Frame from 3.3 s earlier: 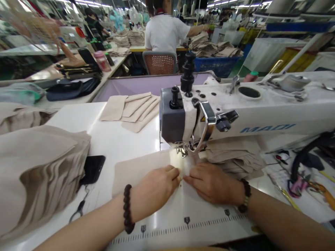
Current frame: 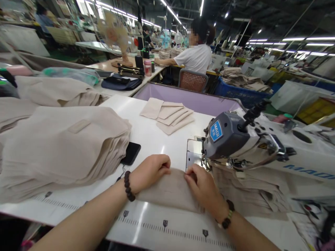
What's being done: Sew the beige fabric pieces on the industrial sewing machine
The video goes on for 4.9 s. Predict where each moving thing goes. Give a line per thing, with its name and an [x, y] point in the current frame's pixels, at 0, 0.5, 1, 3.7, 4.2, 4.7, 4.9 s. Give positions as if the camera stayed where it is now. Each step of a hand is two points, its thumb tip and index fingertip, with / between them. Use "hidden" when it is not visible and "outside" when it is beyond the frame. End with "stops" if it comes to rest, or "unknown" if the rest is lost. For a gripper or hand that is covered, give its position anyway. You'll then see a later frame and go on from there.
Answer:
beige folded fabric piece: [170, 190] [170, 194] [171, 195] [167, 163] [160, 154] [174, 157] [184, 168]
left hand: [168, 171]/[169, 170] [169, 172]/[172, 168] [172, 171]/[173, 173] [163, 120]/[158, 123] [155, 116]/[146, 123] [182, 181]/[187, 175] [178, 173]/[184, 165]
right hand: [188, 176]/[186, 175] [188, 177]/[186, 180] [186, 176]/[184, 180] [192, 178]/[182, 185] unknown

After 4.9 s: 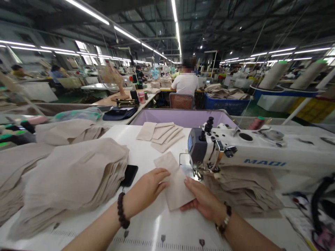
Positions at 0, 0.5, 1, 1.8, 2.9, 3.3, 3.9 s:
beige folded fabric piece: [174, 181] [178, 187] [183, 181] [185, 170] [188, 171] [187, 170] [184, 170]
left hand: [169, 186]/[174, 178] [171, 196]/[174, 187] [184, 198]/[186, 183] [193, 186]/[193, 175] [193, 184]/[193, 176] [194, 189]/[192, 190] [194, 186]/[193, 189]
right hand: [183, 181]/[178, 182] [190, 206]/[187, 195] [205, 200]/[195, 198] [205, 198]/[198, 193] [206, 198]/[197, 190] [206, 199]/[199, 196] [205, 194]/[196, 185]

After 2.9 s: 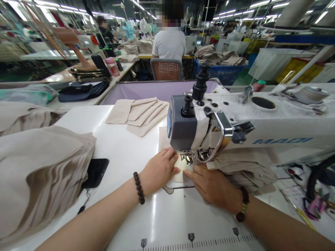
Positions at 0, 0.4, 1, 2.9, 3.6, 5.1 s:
beige folded fabric piece: [173, 155] [171, 154] [169, 153] [164, 144] [162, 145] [147, 163]
left hand: [179, 169]/[179, 159] [180, 176]/[178, 176] [180, 172]/[179, 175] [177, 166]/[180, 161] [178, 167]/[180, 161] [180, 178]/[176, 179]
right hand: [194, 181]/[185, 174] [195, 183]/[186, 182] [193, 177]/[183, 168] [206, 150]/[204, 158] [206, 150]/[206, 158] [191, 178]/[181, 172]

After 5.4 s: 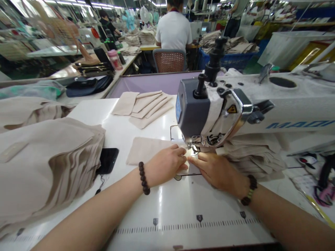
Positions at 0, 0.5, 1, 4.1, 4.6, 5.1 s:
beige folded fabric piece: [156, 152] [162, 169] [161, 154] [145, 127] stops
left hand: [188, 166]/[184, 167] [192, 180]/[189, 182] [187, 169]/[188, 169] unknown
right hand: [198, 165]/[189, 161] [203, 176]/[199, 179] [201, 168]/[193, 165] [264, 160]/[264, 160] [257, 147]/[252, 139] unknown

